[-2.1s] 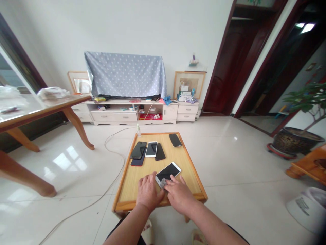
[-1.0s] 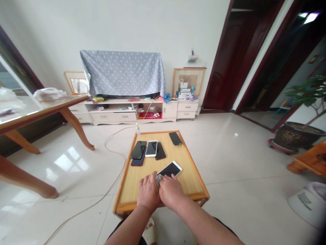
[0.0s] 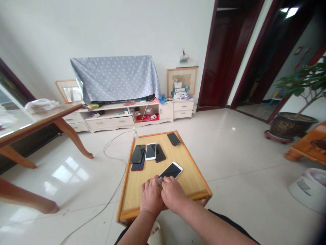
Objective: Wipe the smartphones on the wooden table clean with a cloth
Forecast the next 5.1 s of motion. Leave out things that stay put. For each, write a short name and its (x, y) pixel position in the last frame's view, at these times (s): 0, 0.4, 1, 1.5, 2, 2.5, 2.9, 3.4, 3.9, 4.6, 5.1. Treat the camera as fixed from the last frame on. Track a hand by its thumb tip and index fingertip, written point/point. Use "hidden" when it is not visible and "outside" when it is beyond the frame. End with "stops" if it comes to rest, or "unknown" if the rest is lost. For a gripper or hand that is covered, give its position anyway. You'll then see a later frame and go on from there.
small white wiping cloth: (160, 180) (163, 176) (160, 177) (166, 169) (171, 171) (177, 169) (174, 173) (176, 170) (175, 169) (160, 182) (160, 179)
right hand: (165, 187)/(161, 185) (165, 182)/(162, 176) (163, 179)/(159, 175) (168, 176)/(163, 171) (172, 178)/(168, 174) (178, 179)/(174, 174) (180, 185)/(173, 177) (181, 182)/(174, 174) (172, 176)/(171, 173) (162, 186)/(159, 180) (164, 183)/(159, 178)

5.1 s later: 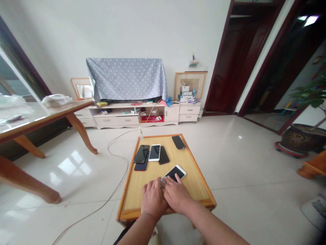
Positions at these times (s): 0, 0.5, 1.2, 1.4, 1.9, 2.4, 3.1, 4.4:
small white wiping cloth: (164, 182) (163, 177) (178, 170) (164, 182) (169, 183) (166, 179) (176, 169) (183, 165)
right hand: (167, 185)/(162, 180) (167, 180)/(163, 175) (176, 179)/(175, 172) (167, 186)/(163, 179) (170, 190)/(167, 184) (168, 183)/(166, 176) (174, 179)/(173, 172) (185, 165)/(182, 163)

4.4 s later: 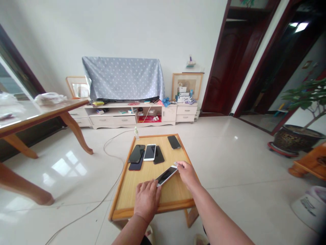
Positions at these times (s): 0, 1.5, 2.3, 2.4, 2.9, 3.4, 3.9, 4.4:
white smartphone with silver back: (167, 176) (162, 178) (165, 182) (165, 181) (167, 184) (166, 184) (167, 182) (169, 183)
small white wiping cloth: (176, 165) (176, 167) (177, 171) (178, 171) (179, 173) (174, 178) (167, 190) (166, 185)
left hand: (159, 188)/(159, 183) (148, 181)/(151, 187) (162, 196)/(157, 182) (162, 196)/(157, 182) (162, 196)/(157, 184) (161, 196)/(159, 183) (163, 191)/(162, 184) (163, 193)/(165, 189)
right hand: (178, 164)/(175, 163) (171, 167)/(172, 171) (173, 170)/(175, 174) (174, 169)/(175, 174) (179, 170)/(180, 170) (174, 174)/(175, 175) (165, 182)/(166, 182) (164, 186)/(161, 181)

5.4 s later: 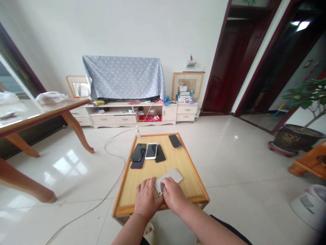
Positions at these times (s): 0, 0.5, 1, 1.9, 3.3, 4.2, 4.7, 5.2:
small white wiping cloth: (162, 186) (160, 188) (160, 191) (157, 184) (165, 192) (166, 191) (168, 190) (171, 182)
right hand: (167, 187)/(163, 185) (165, 192)/(162, 192) (166, 198)/(162, 197) (164, 193)/(159, 182) (175, 202)/(168, 191) (175, 199)/(168, 188) (177, 198)/(171, 193) (177, 190)/(173, 184)

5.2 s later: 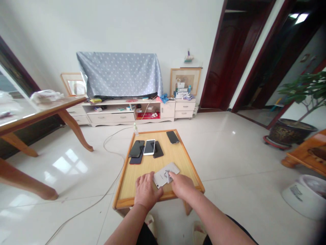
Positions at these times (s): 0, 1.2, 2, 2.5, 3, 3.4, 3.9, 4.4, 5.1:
small white wiping cloth: (168, 176) (167, 165) (160, 178) (168, 175) (174, 170) (169, 174) (172, 169) (172, 168) (164, 173)
right hand: (174, 183)/(170, 178) (171, 171)/(168, 167) (168, 186)/(163, 180) (175, 184)/(170, 178) (179, 181)/(175, 175) (175, 184)/(171, 177) (177, 180)/(173, 174) (176, 178)/(173, 171) (169, 174)/(167, 175)

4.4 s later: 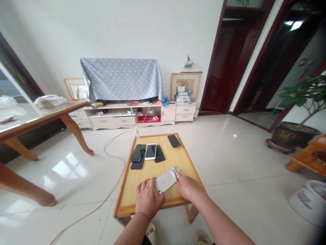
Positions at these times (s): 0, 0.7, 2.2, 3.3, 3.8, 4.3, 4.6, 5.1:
small white wiping cloth: (175, 173) (167, 178) (160, 179) (170, 179) (175, 177) (163, 180) (172, 171) (173, 171)
left hand: (161, 194)/(157, 181) (161, 192)/(156, 177) (157, 190)/(153, 175) (158, 190)/(155, 177) stops
right hand: (179, 183)/(176, 176) (172, 179)/(169, 181) (160, 186)/(162, 178) (173, 182)/(170, 176) (178, 172)/(174, 175) (165, 183)/(162, 184) (170, 178)/(168, 173) (170, 177)/(172, 171)

